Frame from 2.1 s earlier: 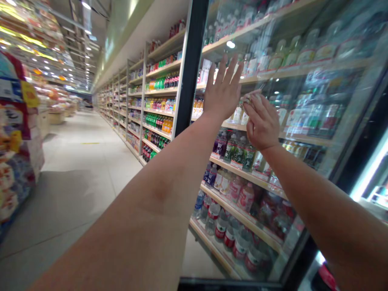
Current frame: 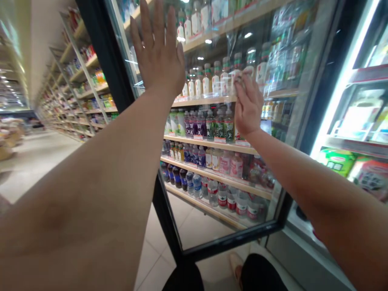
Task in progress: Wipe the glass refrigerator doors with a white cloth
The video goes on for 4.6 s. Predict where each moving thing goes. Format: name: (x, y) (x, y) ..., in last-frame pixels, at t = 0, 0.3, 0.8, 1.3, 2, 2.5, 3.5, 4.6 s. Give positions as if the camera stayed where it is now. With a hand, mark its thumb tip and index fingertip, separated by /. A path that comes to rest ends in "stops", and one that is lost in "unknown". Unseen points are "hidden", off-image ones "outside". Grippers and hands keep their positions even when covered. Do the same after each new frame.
white cloth: (242, 76) (216, 70) (212, 39) (232, 41) (196, 74) (208, 85) (200, 116) (284, 63)
left hand: (178, 46)/(175, 9) (181, 47)/(175, 8) (180, 49)/(174, 6) (176, 47)/(174, 8) (179, 51)/(172, 6) (194, 55)/(182, 4) (192, 71)/(185, 8) (176, 102)/(173, 65)
right hand: (239, 102)/(233, 81) (220, 94)/(206, 76) (214, 64)/(205, 43) (222, 65)/(220, 43) (201, 106)/(185, 88) (213, 109)/(199, 91) (207, 136)/(190, 125) (268, 82)/(269, 65)

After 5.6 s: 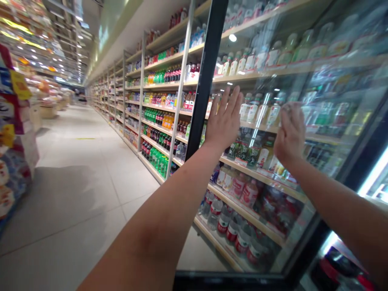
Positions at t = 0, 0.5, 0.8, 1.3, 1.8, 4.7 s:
white cloth: (290, 111) (304, 117) (327, 111) (264, 139) (292, 131) (249, 157)
left hand: (235, 118)/(247, 92) (235, 116)/(242, 94) (236, 117)/(242, 95) (238, 116)/(242, 95) (237, 116)/(241, 95) (303, 100)/(325, 30)
right hand: (285, 126)/(283, 107) (296, 134)/(296, 115) (315, 119)/(318, 103) (262, 155)/(258, 142) (280, 146)/(282, 129) (251, 173)/(240, 162)

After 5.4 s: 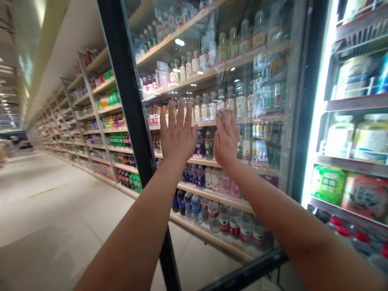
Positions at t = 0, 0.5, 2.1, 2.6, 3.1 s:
white cloth: (224, 116) (204, 101) (229, 102) (221, 135) (217, 42)
left hand: (196, 128)/(191, 105) (197, 126)/(194, 103) (190, 113)/(187, 86) (188, 112)/(187, 87) (191, 115)/(186, 87)
right hand: (223, 131)/(218, 111) (206, 119)/(193, 102) (230, 120)/(224, 107) (224, 149)/(214, 141) (203, 70)/(205, 40)

